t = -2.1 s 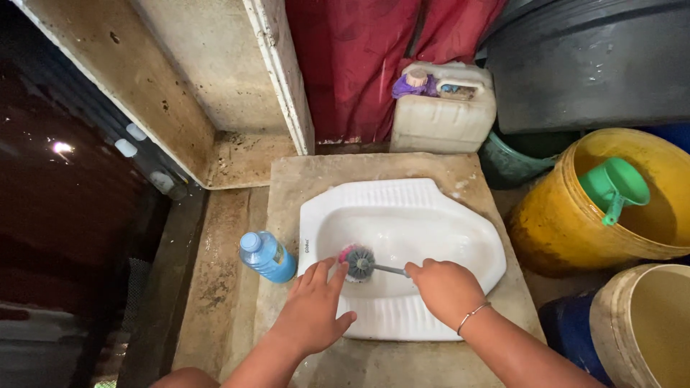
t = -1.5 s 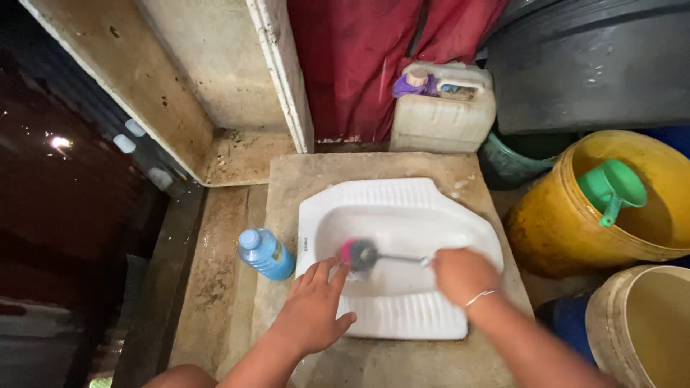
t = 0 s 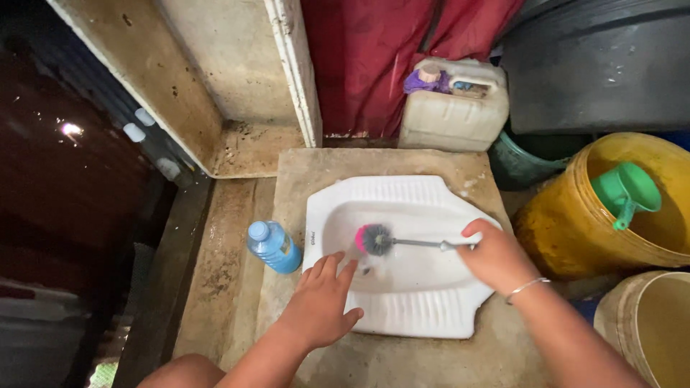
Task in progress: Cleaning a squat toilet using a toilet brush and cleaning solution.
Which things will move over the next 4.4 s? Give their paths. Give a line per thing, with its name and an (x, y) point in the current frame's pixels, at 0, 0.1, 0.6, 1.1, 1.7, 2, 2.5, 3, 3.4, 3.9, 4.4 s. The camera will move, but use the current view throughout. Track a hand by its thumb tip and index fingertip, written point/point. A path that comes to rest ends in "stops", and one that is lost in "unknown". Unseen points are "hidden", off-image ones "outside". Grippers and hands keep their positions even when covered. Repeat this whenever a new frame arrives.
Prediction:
pink and gray toilet brush: (399, 241) (401, 238) (385, 256) (381, 262) (381, 266) (380, 272) (371, 277) (370, 281) (370, 278) (381, 265) (387, 255)
left hand: (358, 314)/(353, 262) (358, 312)/(351, 259) (357, 317)/(349, 263) (357, 316)/(353, 262) (354, 311)/(345, 259) (352, 306)/(346, 249) (349, 308)/(341, 253) (345, 313)/(337, 244) (343, 315)/(334, 243) (349, 312)/(339, 246) (352, 314)/(341, 251)
right hand: (460, 245)/(463, 239) (459, 240)/(461, 234) (435, 244)/(451, 260) (422, 257)/(425, 265) (415, 276)/(426, 286) (424, 287)/(434, 293) (407, 303)/(421, 311) (415, 316)/(424, 315) (410, 322)/(409, 306) (425, 289)/(430, 292) (442, 266)/(439, 267)

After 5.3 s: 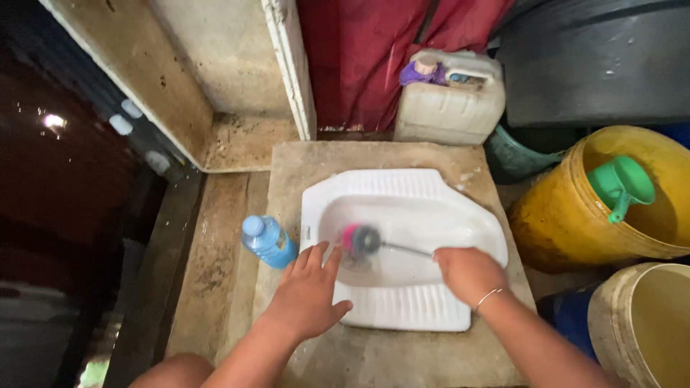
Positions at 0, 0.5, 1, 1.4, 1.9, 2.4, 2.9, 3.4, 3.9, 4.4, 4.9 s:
pink and gray toilet brush: (387, 245) (371, 238) (376, 226) (367, 240) (369, 231) (340, 221) (382, 199) (411, 186) (377, 203) (369, 220) (449, 191)
left hand: (348, 308)/(337, 246) (351, 306)/(339, 244) (349, 310)/(339, 247) (349, 310)/(340, 249) (348, 310)/(339, 248) (346, 314)/(338, 254) (346, 314)/(339, 255) (346, 316)/(340, 259) (360, 292)/(338, 246) (359, 269)/(325, 223) (272, 231)/(222, 201)
right hand: (445, 256)/(440, 257) (427, 263)/(424, 261) (431, 256)/(428, 255) (423, 264)/(420, 263) (429, 259)/(426, 257) (401, 270)/(409, 276) (416, 245)/(425, 260) (439, 233)/(446, 252) (420, 249)/(422, 258) (412, 260)/(420, 275) (471, 239)/(477, 254)

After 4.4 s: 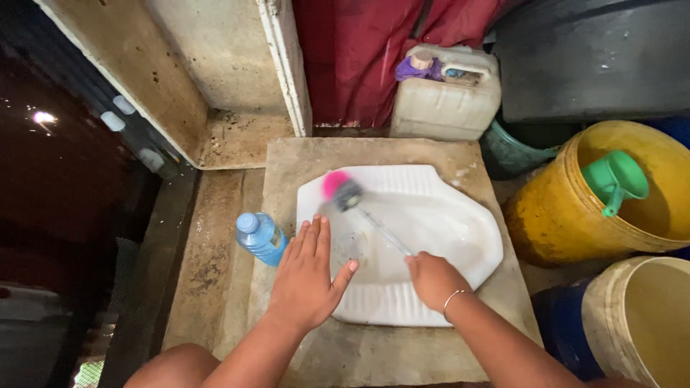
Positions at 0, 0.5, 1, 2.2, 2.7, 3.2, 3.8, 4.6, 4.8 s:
pink and gray toilet brush: (365, 214) (444, 183) (425, 189) (384, 203) (364, 209) (356, 230) (378, 275) (360, 267) (351, 285)
blue cleaning solution bottle: (263, 239) (263, 239) (266, 235) (314, 282) (305, 272) (281, 268) (289, 271) (287, 272) (284, 266)
left hand: (354, 263)/(319, 219) (266, 227)/(215, 199) (282, 235)/(250, 217) (329, 247)/(323, 266) (326, 251)/(305, 264) (307, 245)/(280, 256) (316, 256)/(279, 257) (316, 257)/(277, 253) (318, 247)/(274, 248)
right hand: (409, 254)/(418, 268) (468, 231)/(475, 246) (457, 235)/(462, 248) (418, 247)/(426, 262) (405, 253)/(416, 268) (405, 277)/(419, 293) (437, 324)/(453, 341) (414, 318)/(431, 331) (417, 337)/(424, 335)

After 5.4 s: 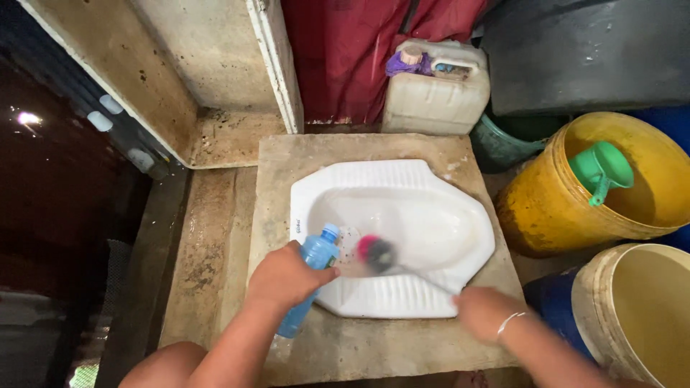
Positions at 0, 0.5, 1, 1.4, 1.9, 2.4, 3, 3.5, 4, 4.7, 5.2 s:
pink and gray toilet brush: (403, 268) (433, 264) (457, 254) (436, 228) (429, 244) (398, 271) (433, 265) (440, 266) (426, 236) (493, 233) (482, 228)
blue cleaning solution bottle: (307, 279) (328, 288) (346, 304) (348, 301) (345, 311) (353, 309) (312, 258) (269, 238) (263, 239) (255, 241) (255, 239)
left hand: (335, 275)/(299, 259) (355, 291)/(318, 271) (369, 316)/(337, 287) (372, 311)/(340, 285) (373, 319)/(336, 297) (379, 320)/(343, 295) (338, 261)/(304, 236) (289, 248)/(251, 221) (282, 248)/(240, 226) (270, 243)/(235, 227) (268, 242)/(236, 222)
right hand: (454, 300)/(460, 307) (488, 300)/(506, 319) (492, 296)/(504, 307) (475, 270)/(487, 284) (472, 278)/(490, 296) (446, 298)/(459, 309) (489, 297)/(506, 310) (496, 299)/(512, 309) (468, 274)/(477, 288) (553, 272)/(570, 286) (532, 257)/(542, 269)

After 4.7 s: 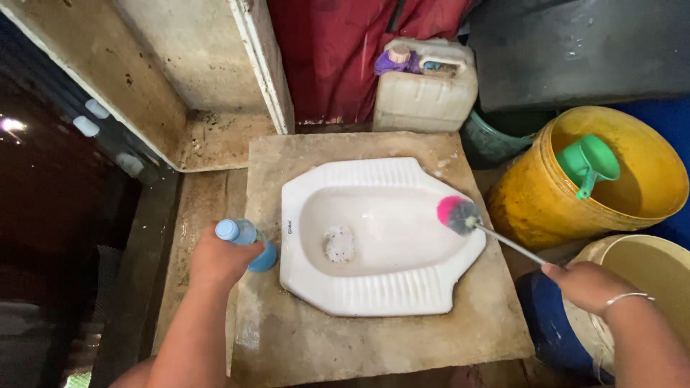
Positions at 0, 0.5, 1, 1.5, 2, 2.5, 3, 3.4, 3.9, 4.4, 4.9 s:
pink and gray toilet brush: (486, 231) (475, 225) (474, 227) (399, 224) (494, 227) (474, 231) (471, 249) (491, 232) (420, 258) (390, 266) (367, 255)
right hand: (546, 267)/(563, 281) (525, 253)/(535, 265) (529, 258)/(541, 260) (449, 250)/(464, 263) (549, 251)/(575, 268) (529, 264)/(551, 281) (530, 274)/(553, 292) (552, 271)/(574, 289) (484, 275)/(497, 291) (452, 290)/(437, 274) (419, 267)/(406, 261)

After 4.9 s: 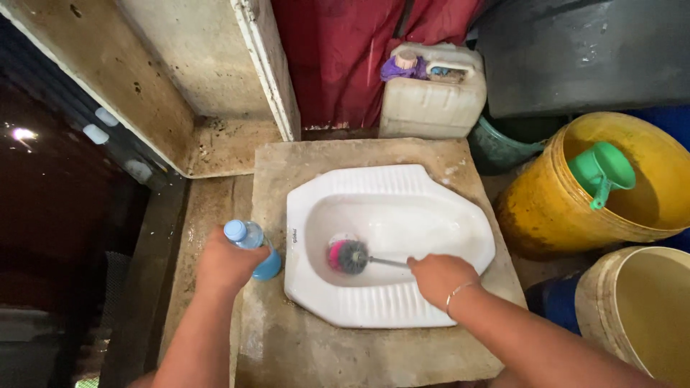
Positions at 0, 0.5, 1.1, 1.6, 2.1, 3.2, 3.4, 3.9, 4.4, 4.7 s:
pink and gray toilet brush: (374, 260) (370, 262) (356, 230) (325, 243) (423, 175) (426, 199) (478, 198) (486, 214) (503, 248) (484, 264)
right hand: (427, 273)/(413, 266) (416, 269)/(424, 276) (411, 260)/(405, 247) (393, 271)/(387, 256) (460, 213)/(460, 215) (470, 243)/(474, 240) (501, 243)/(508, 244) (526, 267)/(528, 268) (523, 331)/(526, 332) (480, 359)/(487, 361)

